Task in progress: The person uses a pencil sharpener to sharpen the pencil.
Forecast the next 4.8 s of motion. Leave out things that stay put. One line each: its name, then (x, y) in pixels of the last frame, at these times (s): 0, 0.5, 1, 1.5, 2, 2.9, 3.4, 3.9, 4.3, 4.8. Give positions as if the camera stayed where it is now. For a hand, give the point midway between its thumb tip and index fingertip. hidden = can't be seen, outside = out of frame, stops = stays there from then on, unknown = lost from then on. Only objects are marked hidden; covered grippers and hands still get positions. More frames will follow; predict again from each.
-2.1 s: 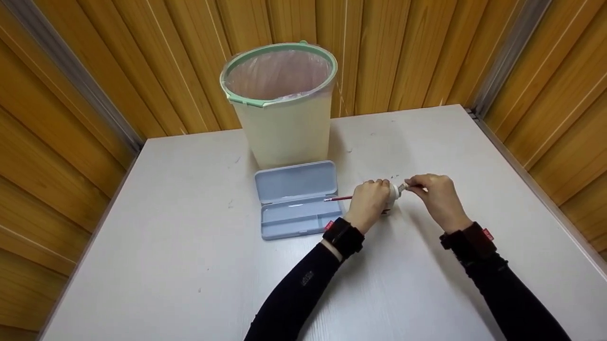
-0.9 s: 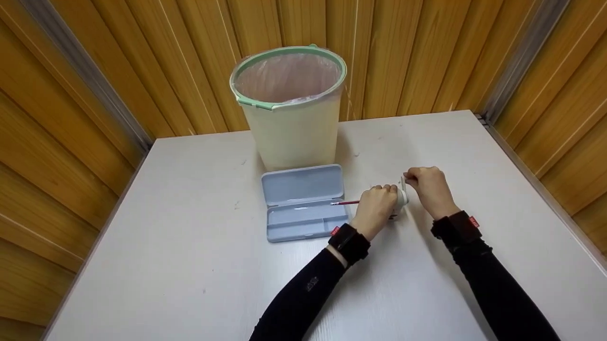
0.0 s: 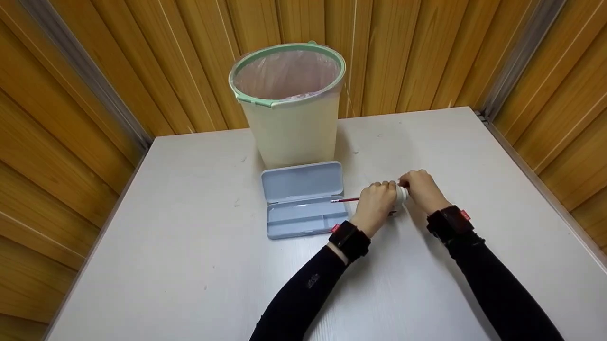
white pencil sharpener crank handle: (400, 186) (406, 192) (406, 203) (406, 206) (409, 208) (411, 199) (411, 191) (409, 186) (408, 185) (404, 181)
right hand: (406, 192) (412, 206) (413, 217) (415, 219) (418, 219) (421, 204) (419, 196) (418, 188) (417, 185) (412, 179)

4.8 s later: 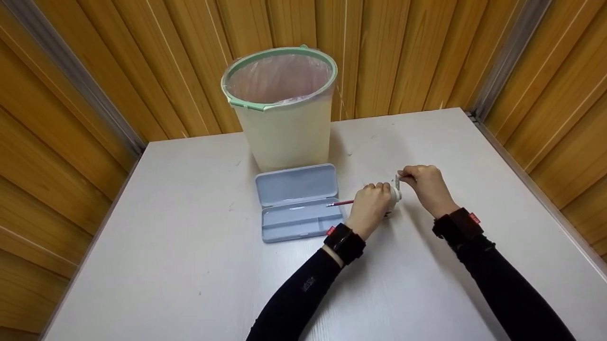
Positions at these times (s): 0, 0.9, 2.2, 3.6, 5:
white pencil sharpener crank handle: (397, 182) (395, 181) (393, 181) (396, 188) (400, 208)
right hand: (405, 180) (401, 179) (398, 182) (404, 204) (410, 219)

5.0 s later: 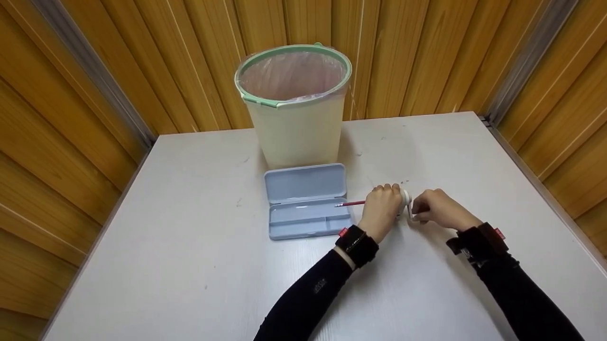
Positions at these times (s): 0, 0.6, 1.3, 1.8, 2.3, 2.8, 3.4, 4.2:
white pencil sharpener crank handle: (410, 211) (412, 211) (414, 208) (416, 201) (413, 190) (411, 188) (409, 185) (406, 183)
right hand: (419, 223) (422, 223) (425, 217) (425, 206) (422, 191) (421, 188) (418, 184) (414, 182)

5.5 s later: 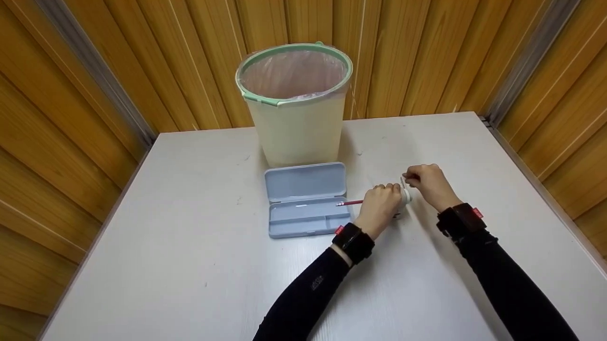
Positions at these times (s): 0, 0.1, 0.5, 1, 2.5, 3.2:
white pencil sharpener crank handle: (404, 182) (404, 182) (403, 182) (403, 184) (411, 196) (409, 207)
right hand: (410, 183) (410, 182) (410, 183) (408, 186) (411, 211) (416, 219)

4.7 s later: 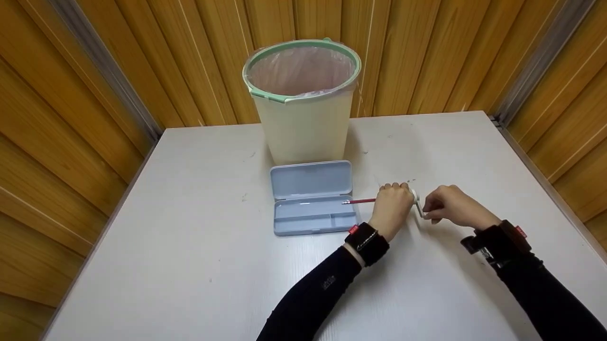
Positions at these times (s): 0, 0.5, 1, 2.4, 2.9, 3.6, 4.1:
white pencil sharpener crank handle: (420, 210) (420, 208) (423, 201) (419, 186) (419, 186) (418, 185) (412, 181)
right hand: (430, 222) (432, 218) (432, 206) (428, 188) (429, 187) (427, 184) (420, 180)

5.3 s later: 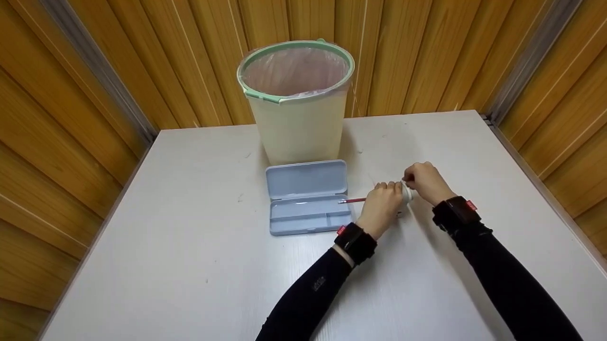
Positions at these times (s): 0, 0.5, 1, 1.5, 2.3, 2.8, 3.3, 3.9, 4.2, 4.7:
white pencil sharpener crank handle: (405, 184) (407, 188) (411, 193) (414, 197) (411, 208) (413, 211) (414, 210) (415, 210) (415, 208) (416, 195)

